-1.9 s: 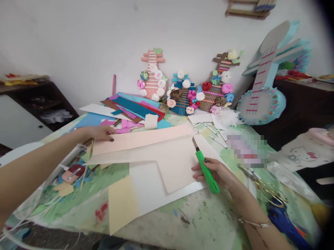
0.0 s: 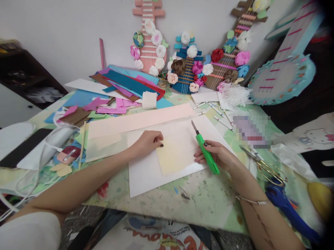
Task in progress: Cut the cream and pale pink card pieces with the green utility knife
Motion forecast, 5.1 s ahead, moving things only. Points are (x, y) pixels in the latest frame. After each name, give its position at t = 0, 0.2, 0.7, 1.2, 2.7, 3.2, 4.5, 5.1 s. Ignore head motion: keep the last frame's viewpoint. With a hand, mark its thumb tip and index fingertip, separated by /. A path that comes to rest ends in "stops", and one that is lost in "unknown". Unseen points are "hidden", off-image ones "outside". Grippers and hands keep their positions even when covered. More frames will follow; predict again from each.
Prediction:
left hand: (161, 144)/(161, 143) (161, 144)/(162, 143) (162, 145)/(162, 144) (162, 144)/(162, 143) (161, 144)/(162, 144) (161, 144)/(162, 144) (175, 165)/(172, 148) (174, 164)/(172, 149)

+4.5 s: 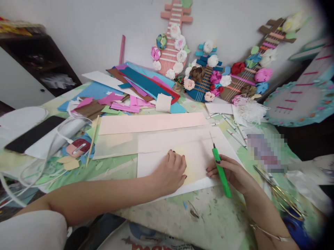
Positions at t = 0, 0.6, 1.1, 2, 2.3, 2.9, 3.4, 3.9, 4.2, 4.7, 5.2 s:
green utility knife: (221, 170) (224, 171) (226, 175) (225, 177) (227, 178) (227, 177) (238, 164) (243, 156) (210, 154) (213, 150) (212, 153)
right hand: (215, 163)/(214, 162) (216, 160)/(216, 162) (224, 177)/(216, 163) (222, 185)/(216, 154) (224, 186)/(215, 157) (222, 181)/(214, 157) (237, 162)/(232, 144) (223, 141)/(212, 143) (194, 144)/(193, 136) (190, 144)/(190, 143) (189, 145)/(189, 144)

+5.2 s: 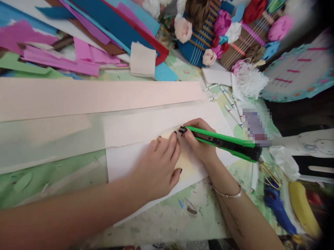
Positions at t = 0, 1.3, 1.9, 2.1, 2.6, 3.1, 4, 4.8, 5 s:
green utility knife: (219, 142) (217, 144) (217, 145) (218, 145) (219, 146) (219, 146) (217, 153) (218, 156) (218, 156)
left hand: (180, 167)/(178, 142) (180, 167)/(179, 141) (180, 167)/(179, 141) (180, 167)/(179, 141) (180, 167)/(179, 140) (179, 167)/(178, 140) (180, 168)/(178, 140) (178, 158)/(178, 142) (178, 158)/(178, 142)
right hand: (185, 130)/(185, 128) (184, 132)/(183, 129) (183, 132)/(183, 131) (184, 132)/(183, 131) (184, 133)/(184, 131) (184, 134)/(184, 132) (184, 137)/(185, 136) (184, 140)/(184, 137) (185, 140)/(185, 138)

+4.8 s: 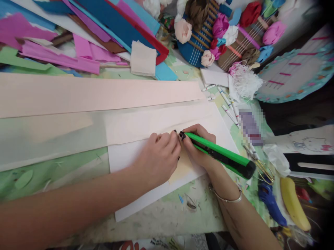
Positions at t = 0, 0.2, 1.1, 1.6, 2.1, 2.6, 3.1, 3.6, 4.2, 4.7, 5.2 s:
green utility knife: (217, 152) (217, 152) (217, 154) (218, 156) (218, 156) (219, 156) (219, 158) (221, 160) (222, 164) (221, 165) (223, 169)
right hand: (184, 137)/(184, 135) (185, 138)/(185, 136) (185, 139)/(185, 137) (186, 140)/(186, 137) (187, 140)/(186, 138) (187, 141)/(187, 140) (187, 143)/(188, 140) (188, 145)/(188, 142) (189, 146)/(189, 143) (189, 148)/(189, 145) (191, 150)/(189, 146)

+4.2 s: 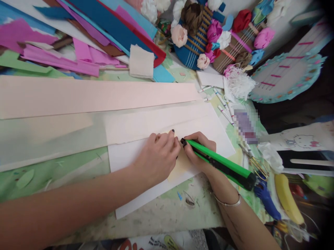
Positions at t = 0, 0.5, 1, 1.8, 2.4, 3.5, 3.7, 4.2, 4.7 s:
green utility knife: (218, 160) (217, 162) (219, 165) (222, 170) (224, 171) (226, 178) (226, 179) (229, 183) (230, 187)
left hand: (175, 154)/(178, 139) (175, 154)/(177, 139) (175, 154)/(178, 139) (173, 155)/(179, 143) (174, 155)/(179, 143) (180, 156)/(180, 144) stops
right hand: (186, 145)/(186, 142) (187, 146)/(186, 143) (188, 148)/(187, 145) (190, 151)/(189, 148) (191, 153)/(190, 150) (193, 156)/(192, 155) (193, 158)/(192, 155) (195, 161)/(194, 158) (195, 163)/(194, 160)

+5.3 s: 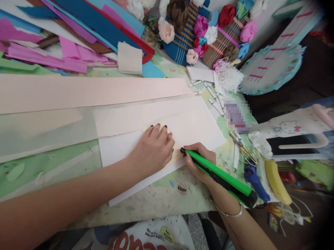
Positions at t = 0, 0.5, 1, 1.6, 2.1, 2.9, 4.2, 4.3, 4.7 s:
green utility knife: (218, 174) (220, 178) (222, 181) (226, 186) (235, 153) (235, 167) (220, 157) (221, 156) (214, 155)
left hand: (171, 148)/(171, 136) (171, 148)/(170, 136) (171, 148)/(171, 137) (171, 148)/(170, 136) (170, 158)/(173, 141) (171, 158)/(175, 142) (171, 156)/(173, 138) stops
right hand: (187, 155)/(185, 152) (189, 158)/(187, 155) (191, 160)/(188, 157) (195, 161)/(193, 158) (204, 139)/(203, 137) (203, 152)/(198, 142) (197, 151)/(192, 140) (199, 151)/(196, 139) (195, 150)/(193, 138)

